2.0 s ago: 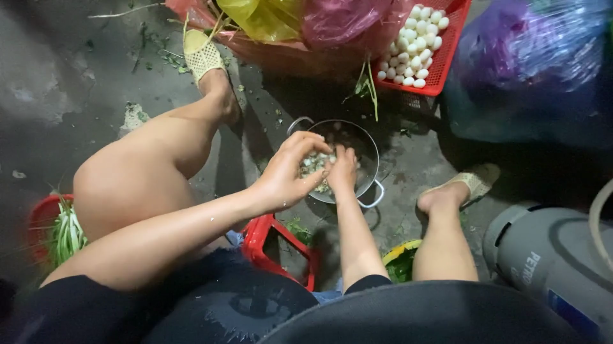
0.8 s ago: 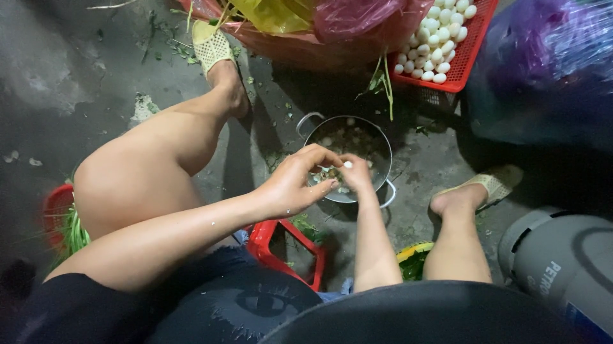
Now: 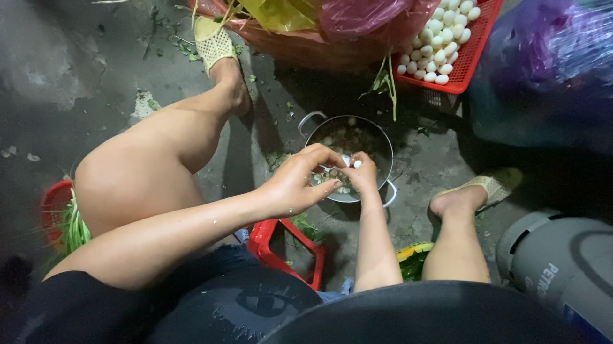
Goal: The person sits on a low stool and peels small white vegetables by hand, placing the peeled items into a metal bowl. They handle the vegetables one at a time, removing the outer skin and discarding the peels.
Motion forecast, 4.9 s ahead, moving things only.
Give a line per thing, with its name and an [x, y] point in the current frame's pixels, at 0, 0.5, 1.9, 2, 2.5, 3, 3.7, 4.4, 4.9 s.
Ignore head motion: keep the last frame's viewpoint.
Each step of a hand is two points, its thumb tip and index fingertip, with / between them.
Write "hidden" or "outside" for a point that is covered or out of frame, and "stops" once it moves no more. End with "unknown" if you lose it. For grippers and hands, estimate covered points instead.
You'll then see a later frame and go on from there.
handful of peeled white quail eggs: [354, 162] [347, 166] [347, 166] [348, 166] [347, 162] [345, 158] [344, 140] [438, 74] hidden
left hand: [337, 183]/[342, 167] [339, 185]/[342, 170] [335, 173]/[338, 159] [334, 169]/[335, 155] [328, 172]/[332, 159] [331, 168]/[333, 155] [325, 172]/[328, 159] [332, 175]/[334, 162] [335, 176]/[336, 163]
right hand: [340, 167]/[350, 163] [346, 162]/[344, 153] [344, 152]/[342, 152] [344, 154]/[342, 152] [331, 146]/[332, 143] [351, 145]/[342, 145] [344, 125]/[347, 127] [448, 60]/[446, 57] [333, 162]/[332, 158]

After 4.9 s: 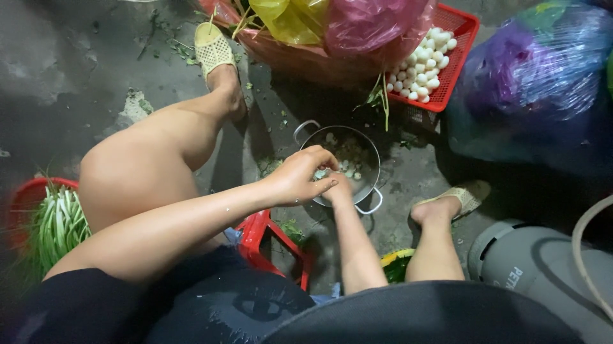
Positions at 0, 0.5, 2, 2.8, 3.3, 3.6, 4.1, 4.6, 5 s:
small quail egg: hidden hidden [347, 166] [384, 210] stops
left hand: [334, 181]/[334, 170] [335, 183]/[336, 170] [337, 180]/[340, 161] [384, 217]/[390, 201] [380, 214]/[389, 200] stops
right hand: [322, 172]/[321, 167] [314, 176]/[309, 169] [353, 164]/[352, 155] [396, 216]/[394, 212] stops

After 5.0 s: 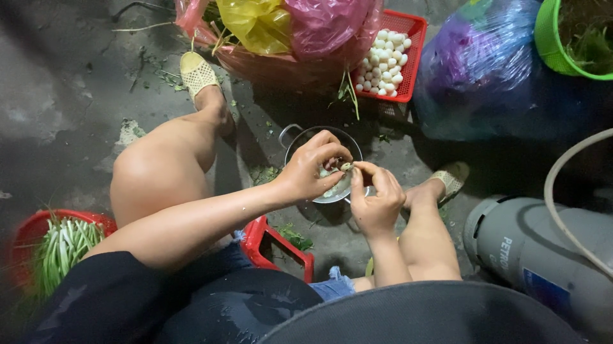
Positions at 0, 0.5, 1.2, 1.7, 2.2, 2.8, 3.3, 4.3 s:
right hand: [358, 167]/[356, 166] [361, 168]/[359, 167] [353, 167]/[356, 164] [360, 165]/[358, 161] [364, 166]/[358, 165] [363, 167]/[360, 163] [363, 167]/[358, 166] [373, 165]/[368, 163]

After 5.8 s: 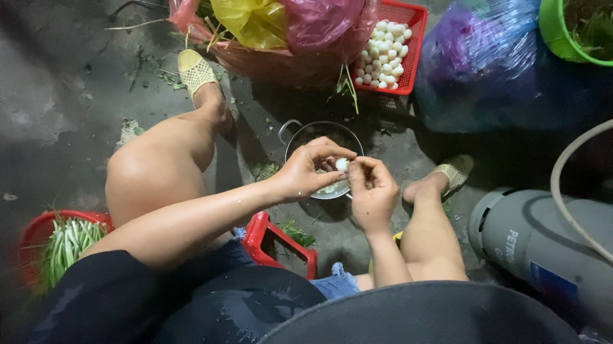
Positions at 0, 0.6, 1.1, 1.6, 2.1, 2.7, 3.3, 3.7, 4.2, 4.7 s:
left hand: [345, 176]/[353, 153] [343, 174]/[353, 156] [343, 173]/[346, 158] [342, 173]/[344, 159] [338, 170]/[344, 155] [336, 154]/[338, 153] [320, 159]/[321, 149] [324, 156]/[324, 148] [327, 158]/[327, 150] [329, 158]/[328, 151]
right hand: [358, 163]/[357, 161] [368, 162]/[363, 160] [350, 165]/[347, 162] [363, 163]/[355, 162] [366, 163]/[357, 166] [346, 175]/[348, 179] [316, 188]/[315, 180] [318, 196]/[318, 188] [328, 208]/[328, 201] [316, 165]/[317, 161]

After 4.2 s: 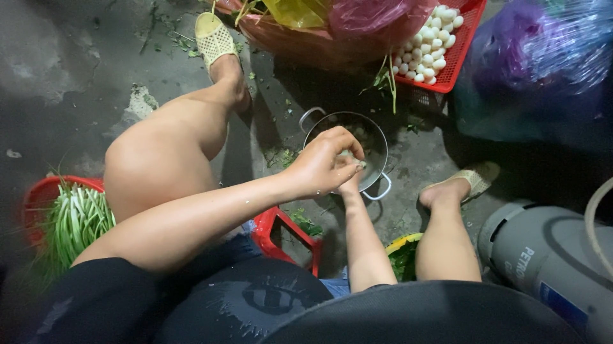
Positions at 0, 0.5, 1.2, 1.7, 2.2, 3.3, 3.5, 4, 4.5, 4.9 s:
left hand: [357, 167]/[359, 159] [359, 168]/[360, 160] [366, 199]/[375, 182] [365, 202]/[375, 188] [368, 199]/[379, 185] [370, 195]/[377, 182] [369, 194]/[378, 180] [370, 198]/[373, 183] [371, 198]/[376, 185] [369, 194]/[381, 181]
right hand: [343, 208]/[343, 201] [337, 164]/[339, 159] [386, 177]/[379, 169] [376, 197]/[375, 194] [387, 192]/[383, 191] [386, 187]/[382, 184] [381, 188]/[379, 184] [380, 190]/[378, 185] [384, 189]/[380, 186] [393, 186]/[388, 184]

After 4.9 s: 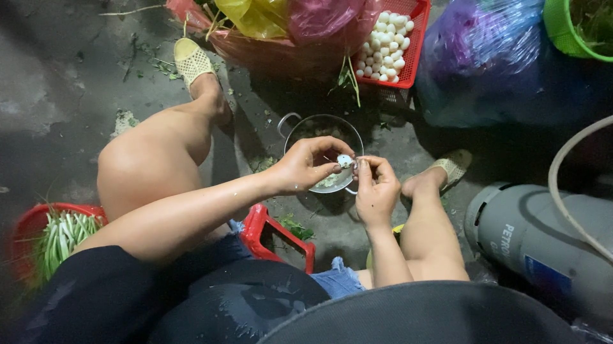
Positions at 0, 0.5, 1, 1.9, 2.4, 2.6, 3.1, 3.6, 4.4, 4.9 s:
left hand: [343, 167]/[352, 153] [344, 170]/[346, 154] [343, 170]/[349, 151] [344, 169]/[351, 152] [342, 171]/[349, 153] [343, 170]/[350, 154] [341, 171]/[348, 157] [344, 172]/[348, 158] [344, 172]/[340, 156] [346, 174]/[340, 156]
right hand: [366, 160]/[361, 160] [355, 161]/[352, 160] [350, 162]/[351, 159] [357, 161]/[355, 160] [358, 162]/[355, 162] [365, 161]/[361, 161] [360, 163]/[355, 162] [355, 164]/[351, 161] stops

